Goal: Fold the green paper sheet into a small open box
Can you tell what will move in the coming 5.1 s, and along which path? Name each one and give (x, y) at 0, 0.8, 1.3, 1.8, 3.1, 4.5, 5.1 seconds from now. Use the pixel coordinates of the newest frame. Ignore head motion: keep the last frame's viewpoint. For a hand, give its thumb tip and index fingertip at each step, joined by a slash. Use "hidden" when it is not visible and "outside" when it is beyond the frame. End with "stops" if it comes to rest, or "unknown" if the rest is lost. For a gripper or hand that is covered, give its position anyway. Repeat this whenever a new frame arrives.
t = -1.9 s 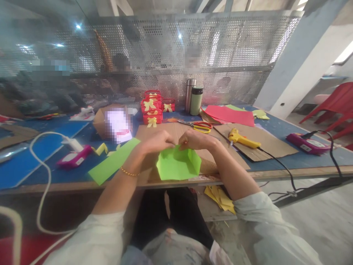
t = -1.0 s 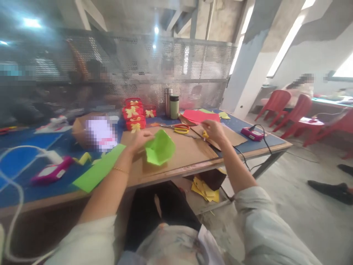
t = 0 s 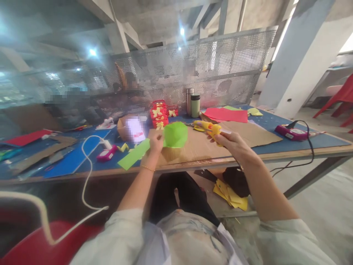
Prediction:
green folded paper box: (175, 135) (174, 138) (173, 136) (172, 135) (171, 135) (178, 140) (183, 163)
yellow hot glue gun: (211, 130) (188, 133) (190, 130) (189, 130) (187, 131) (232, 132) (235, 135)
left hand: (164, 136)/(163, 139) (167, 135)/(165, 135) (168, 134)/(165, 135) (169, 133)/(167, 133) (170, 134)/(167, 129) (170, 139)/(169, 140) (180, 147)/(178, 145)
right hand: (213, 134)/(209, 138) (182, 133)/(184, 140) (182, 131)/(183, 139) (181, 133)/(182, 142) (183, 136)/(185, 144) (233, 136)/(236, 135) (182, 148)/(182, 149)

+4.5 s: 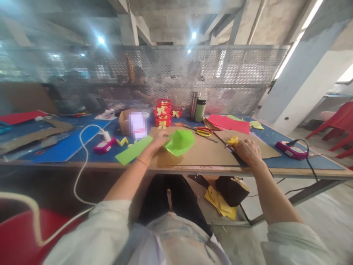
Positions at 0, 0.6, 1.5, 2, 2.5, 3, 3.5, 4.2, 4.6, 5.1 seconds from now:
green folded paper box: (180, 142) (183, 166) (188, 166) (181, 166) (182, 161) (180, 163) (180, 163) (178, 165) (176, 166) (174, 164)
left hand: (172, 140)/(170, 140) (182, 149)/(180, 147) (177, 151)/(175, 152) (179, 152)/(174, 150) (175, 152)/(169, 147) (174, 154)/(168, 151) (173, 153)/(167, 152) (175, 154)/(170, 151) (174, 155)/(173, 154) (171, 153)/(167, 149)
right hand: (234, 145)/(237, 144) (183, 151)/(183, 152) (186, 154)/(191, 153) (184, 153)/(188, 154) (192, 144)/(190, 146) (185, 152)/(187, 154) (187, 152)/(191, 153) (187, 151)/(189, 155) stops

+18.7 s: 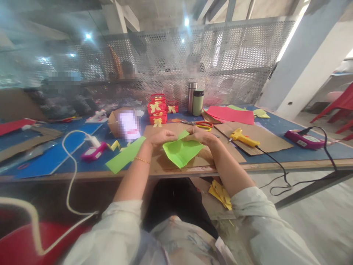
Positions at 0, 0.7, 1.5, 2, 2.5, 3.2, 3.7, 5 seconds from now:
left hand: (179, 140)/(177, 143) (178, 138)/(173, 140) (180, 132)/(174, 135) (176, 130)/(172, 134) (177, 132)/(170, 136) (173, 131)/(172, 134) (172, 132)/(172, 134) (178, 131)/(170, 137)
right hand: (180, 143)/(181, 142) (181, 130)/(187, 136) (198, 110)/(201, 121) (187, 112)/(191, 118) (177, 129)/(177, 129) (176, 130)/(175, 132) (177, 130)/(176, 134) (176, 130)/(182, 134)

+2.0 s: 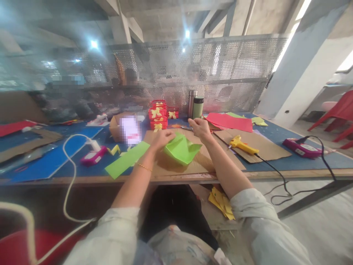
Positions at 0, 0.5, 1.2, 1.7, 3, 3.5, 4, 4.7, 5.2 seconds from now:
right hand: (188, 118)/(192, 124) (177, 134)/(177, 134) (177, 135)/(176, 138) (178, 135)/(176, 139) (177, 135)/(183, 139) stops

